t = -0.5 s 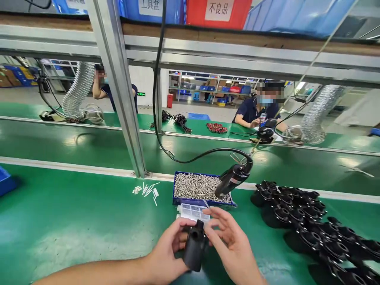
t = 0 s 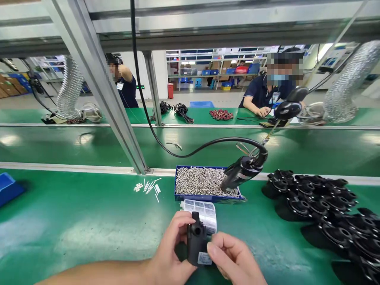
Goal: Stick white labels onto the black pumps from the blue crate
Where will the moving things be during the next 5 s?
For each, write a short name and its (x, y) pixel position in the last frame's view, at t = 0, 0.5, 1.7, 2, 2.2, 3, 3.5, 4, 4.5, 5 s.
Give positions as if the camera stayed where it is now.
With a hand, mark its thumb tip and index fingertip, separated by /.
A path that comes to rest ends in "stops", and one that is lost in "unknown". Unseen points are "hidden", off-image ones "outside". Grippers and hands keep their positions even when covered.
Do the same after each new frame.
black pump: (198, 241) (198, 243) (197, 242) (197, 241) (197, 244) (204, 283) hidden hidden hidden (201, 284)
folded sheet of white labels: (202, 215) (202, 215) (202, 215) (202, 215) (202, 215) (202, 220) (197, 232) (197, 233) (195, 235) (197, 241)
left hand: (202, 254)/(196, 225) (203, 256)/(197, 227) (203, 252)/(197, 227) (203, 251)/(196, 228) (203, 256)/(195, 229) (188, 225)/(196, 223) (196, 243)/(196, 216) (193, 226)/(193, 228) (192, 222)/(187, 231) (196, 231)/(195, 236)
right hand: (209, 241)/(219, 263) (202, 240)/(214, 262) (200, 244)/(209, 266) (202, 247)/(209, 268) (202, 246)/(214, 264) outside/(196, 259) (210, 229)/(208, 219) (212, 232)/(212, 237) (208, 226)/(208, 232) (208, 231)/(207, 216)

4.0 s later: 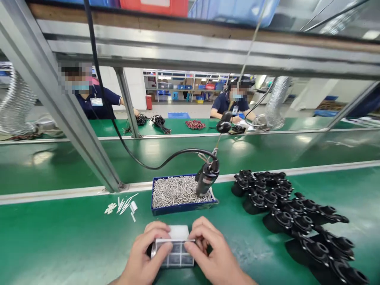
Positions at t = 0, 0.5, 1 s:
folded sheet of white labels: (174, 248) (171, 251) (172, 257)
left hand: (169, 241)/(169, 243) (168, 237)/(164, 248) (171, 246)/(171, 252)
right hand: (188, 243)/(188, 248) (183, 237)/(184, 244) (184, 243)/(182, 227)

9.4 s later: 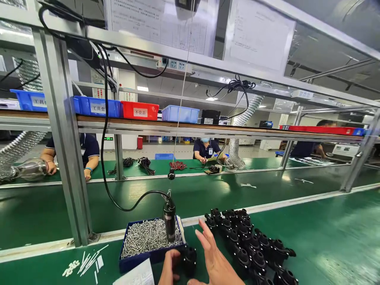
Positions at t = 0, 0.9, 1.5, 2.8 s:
black pump: (188, 259) outside outside outside
small white label: hidden hidden (194, 234) (186, 243)
left hand: (185, 266)/(180, 259) outside/(179, 276) outside/(175, 274) outside/(175, 276)
right hand: (186, 281)/(194, 231) (189, 265)/(191, 235) (184, 272)/(193, 237) (184, 279)/(185, 243)

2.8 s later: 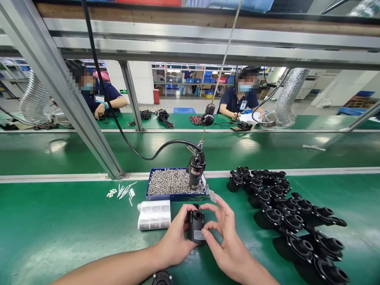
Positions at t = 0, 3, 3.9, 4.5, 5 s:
black pump: (197, 226) hidden (205, 277) stops
small white label: (213, 196) (213, 203) (197, 229) stops
small white label: hidden (226, 193) (207, 199) (207, 202) hidden
right hand: (208, 223)/(212, 197) (215, 212)/(225, 196) (202, 217)/(206, 203) (202, 218)/(206, 205) (202, 222)/(201, 205)

